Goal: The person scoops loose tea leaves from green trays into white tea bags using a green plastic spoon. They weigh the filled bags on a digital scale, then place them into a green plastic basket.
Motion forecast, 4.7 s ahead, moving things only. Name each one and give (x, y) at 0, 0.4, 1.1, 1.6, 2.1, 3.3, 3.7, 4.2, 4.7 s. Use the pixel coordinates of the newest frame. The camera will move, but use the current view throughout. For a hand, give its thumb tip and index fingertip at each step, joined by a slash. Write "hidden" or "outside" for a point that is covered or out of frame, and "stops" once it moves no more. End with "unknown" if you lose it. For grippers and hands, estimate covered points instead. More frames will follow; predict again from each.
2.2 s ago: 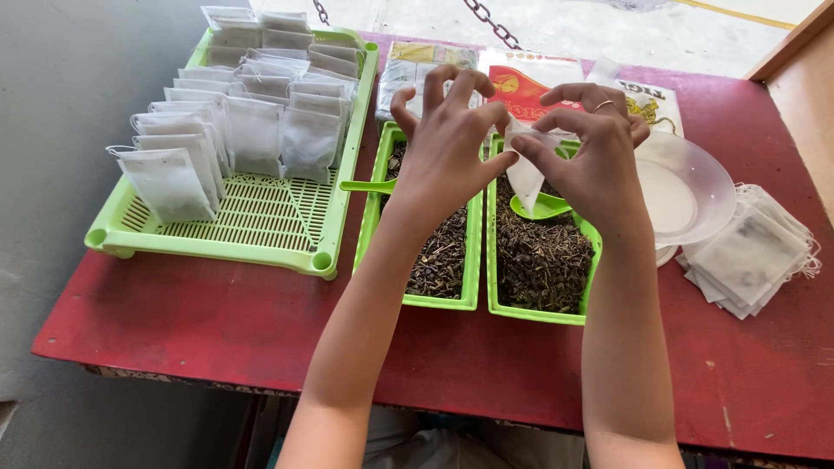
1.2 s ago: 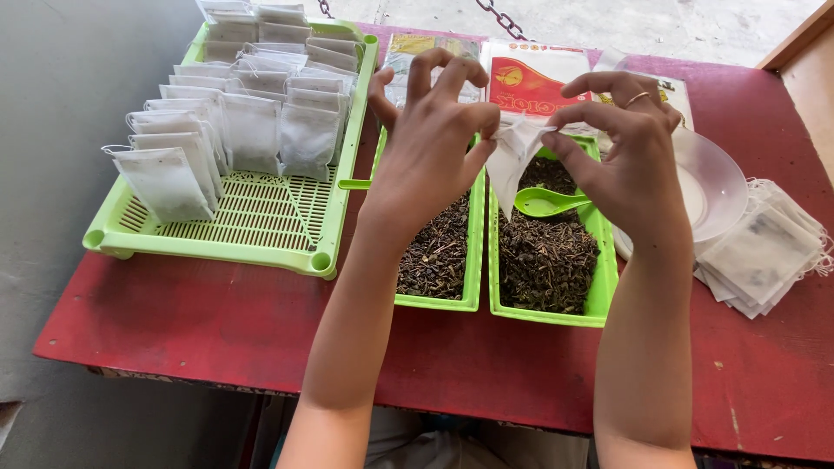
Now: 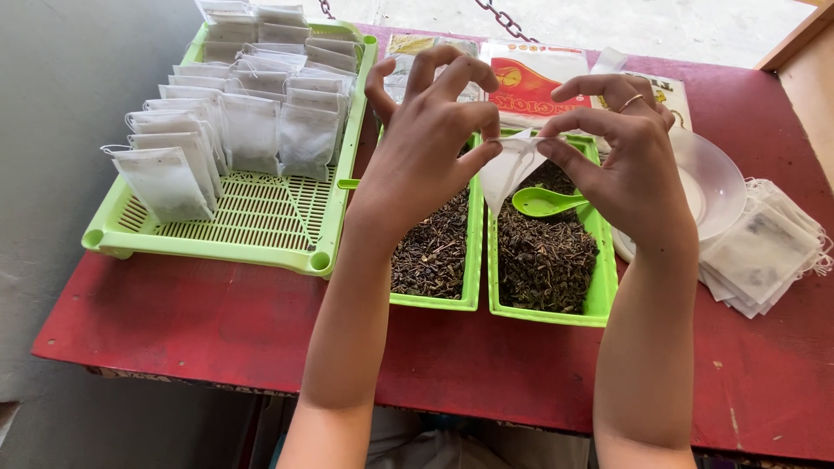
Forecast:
white drawstring tea bag: (508, 167) (515, 167) (497, 154) (491, 158) (492, 159) (496, 187) (513, 194) (524, 170) (482, 139)
green plastic spoon: (554, 202) (554, 202) (565, 200) (561, 193) (573, 157) (602, 171) (618, 159) (599, 128) (591, 168)
left hand: (503, 154)/(488, 154) (530, 163)/(512, 119) (484, 190)/(475, 151) (476, 190)/(468, 157) (476, 192)/(467, 161) (475, 206)/(459, 203) (503, 218)/(469, 213) (534, 186)/(512, 193) (487, 156)/(470, 162)
right hand: (539, 145)/(543, 138) (544, 143)/(552, 134) (598, 203)/(600, 185) (607, 195)/(606, 191) (593, 141)/(611, 130) (641, 136)/(651, 132) (689, 117)/(682, 114) (677, 130)/(665, 118) (627, 129)/(640, 133)

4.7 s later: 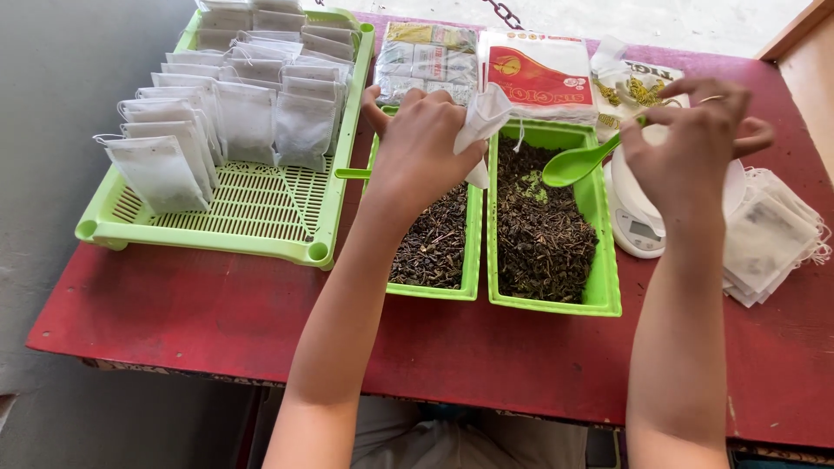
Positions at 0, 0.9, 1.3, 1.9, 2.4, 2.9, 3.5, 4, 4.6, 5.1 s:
white drawstring tea bag: (480, 126) (492, 143) (502, 170) (520, 174) (532, 172) (525, 155) (530, 151) (551, 155) (557, 179) (572, 168)
green plastic spoon: (589, 158) (565, 172) (611, 143) (619, 120) (636, 107) (580, 154) (550, 188) stops
left hand: (485, 144)/(468, 150) (491, 159)/(468, 167) (501, 186)/(472, 190) (526, 187)/(490, 193) (537, 184)/(513, 195) (530, 175)/(503, 176) (528, 169)/(513, 158) (552, 177)/(543, 145) (548, 145)/(538, 160) (544, 143)/(535, 152)
right hand: (625, 117)/(639, 121) (598, 133)/(611, 125) (681, 104)/(686, 104) (701, 77)/(689, 80) (732, 81)/(706, 85) (624, 115)/(638, 111) (570, 162)/(568, 149) (588, 145)/(593, 131) (596, 147)/(599, 145) (618, 142)/(621, 135)

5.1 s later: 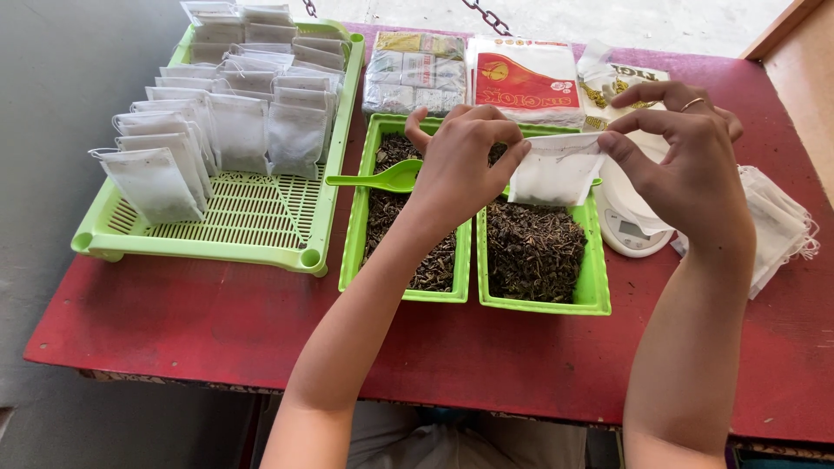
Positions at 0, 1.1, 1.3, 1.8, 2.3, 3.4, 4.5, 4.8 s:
white drawstring tea bag: (556, 169) (573, 105) (571, 106) (553, 98) (545, 104) (575, 143) (578, 140) (576, 147)
left hand: (528, 145)/(520, 155) (527, 164)/(527, 164) (527, 164)/(532, 164) (539, 162)/(511, 166) (535, 173)/(507, 170) (546, 181)/(544, 155) (553, 211)/(513, 200) (546, 199)/(521, 200)
right hand: (600, 143)/(603, 136) (564, 160)/(564, 140) (555, 165)/(556, 144) (546, 174)/(546, 156) (547, 177)/(535, 174) (559, 152)/(553, 136) (561, 152)/(583, 165) (571, 151)/(563, 109)

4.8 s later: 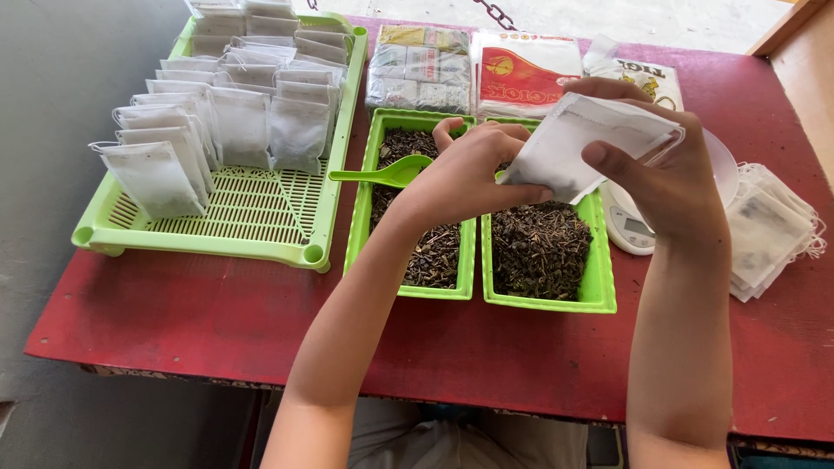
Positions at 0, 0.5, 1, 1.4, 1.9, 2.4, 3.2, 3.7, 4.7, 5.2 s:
white drawstring tea bag: (586, 143) (573, 163) (567, 165) (526, 149) (533, 169) (542, 172) (547, 154) (514, 137) (517, 144) (516, 149)
green plastic spoon: (542, 187) (542, 187) (542, 187) (542, 187) (542, 187) (542, 187) (542, 187) (542, 187) (572, 151) (561, 182)
left hand: (554, 196)/(529, 196) (544, 174)/(542, 185) (550, 129)/(535, 136) (520, 120)/(519, 121) (557, 154)/(538, 136) (556, 160)/(539, 128) (575, 210)/(555, 153) (488, 176)/(477, 141) (491, 181)/(482, 146) (491, 183)/(484, 148)
right hand: (582, 147)/(573, 104) (593, 150)/(574, 128) (555, 141)/(582, 125) (569, 141)/(554, 123) (550, 149)/(566, 138) (569, 141)/(580, 127) (577, 127)/(594, 117) (582, 178)/(580, 166) (590, 131)/(610, 129) (577, 161)/(583, 160)

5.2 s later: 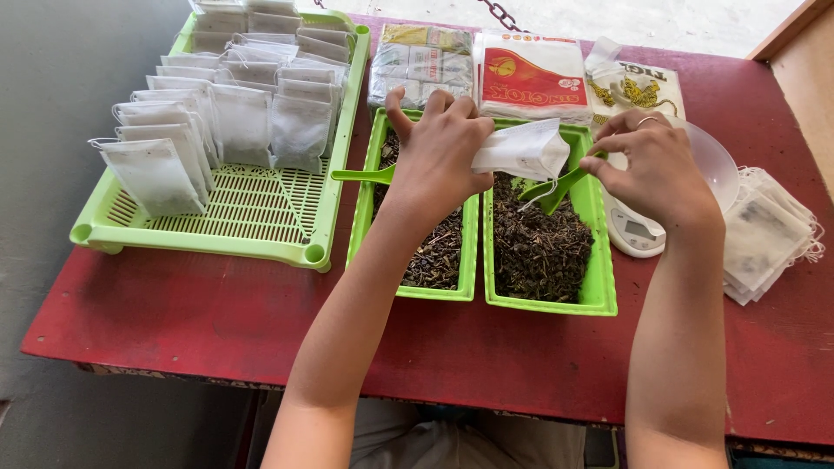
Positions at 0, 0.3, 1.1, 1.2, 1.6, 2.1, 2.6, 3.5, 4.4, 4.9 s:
white drawstring tea bag: (519, 150) (516, 154) (504, 171) (504, 171) (503, 172) (498, 172) (532, 161) (504, 112) (552, 133) (554, 98)
green plastic spoon: (564, 184) (590, 167) (585, 171) (574, 172) (571, 176) (616, 146) (611, 109) (546, 186) (544, 200) (544, 200)
left hand: (493, 183)/(487, 148) (484, 188)/(483, 157) (477, 201)/(464, 179) (476, 202)/(464, 181) (474, 199)/(464, 181) (471, 204)/(458, 183) (526, 200)/(503, 201) (490, 152)/(478, 142) (547, 188)/(525, 173) (555, 163)/(537, 148)
right hand: (579, 163)/(585, 162) (622, 137)/(634, 133) (609, 144)/(626, 131) (594, 147)/(604, 137) (595, 149)/(602, 143) (690, 110)/(691, 116) (692, 105)/(691, 100) (584, 168)/(592, 176) (579, 139)/(581, 116) (555, 159)/(557, 149)

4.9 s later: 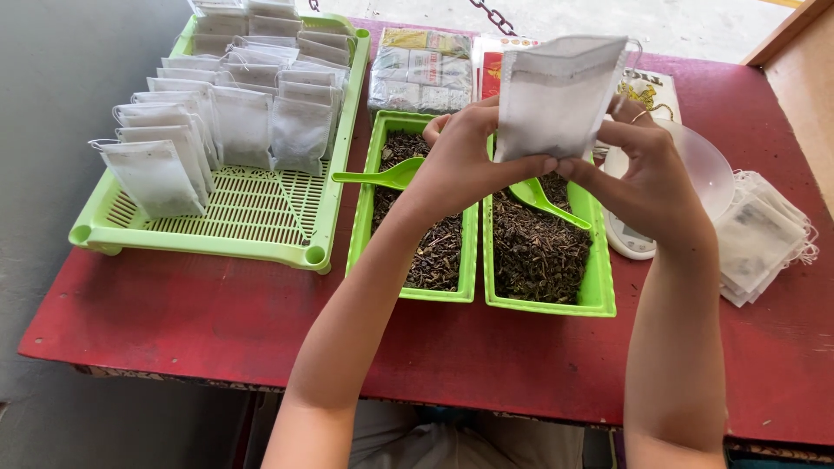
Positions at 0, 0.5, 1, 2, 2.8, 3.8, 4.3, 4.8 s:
white drawstring tea bag: (554, 102) (573, 93) (563, 116) (552, 111) (569, 138) (554, 132) (543, 129) (520, 139)
left hand: (555, 166)/(537, 151) (542, 156)/(533, 156) (533, 168)/(533, 152) (536, 146)/(513, 150) (550, 138)/(534, 143) (544, 148)/(524, 170) (533, 129)/(525, 123) (498, 122)/(493, 120)
right hand: (555, 162)/(557, 152) (570, 152)/(574, 135) (550, 165)/(548, 128) (538, 171)/(537, 154) (544, 164)/(554, 132) (558, 144)/(568, 133) (555, 142)/(554, 124) (550, 130)/(560, 128)

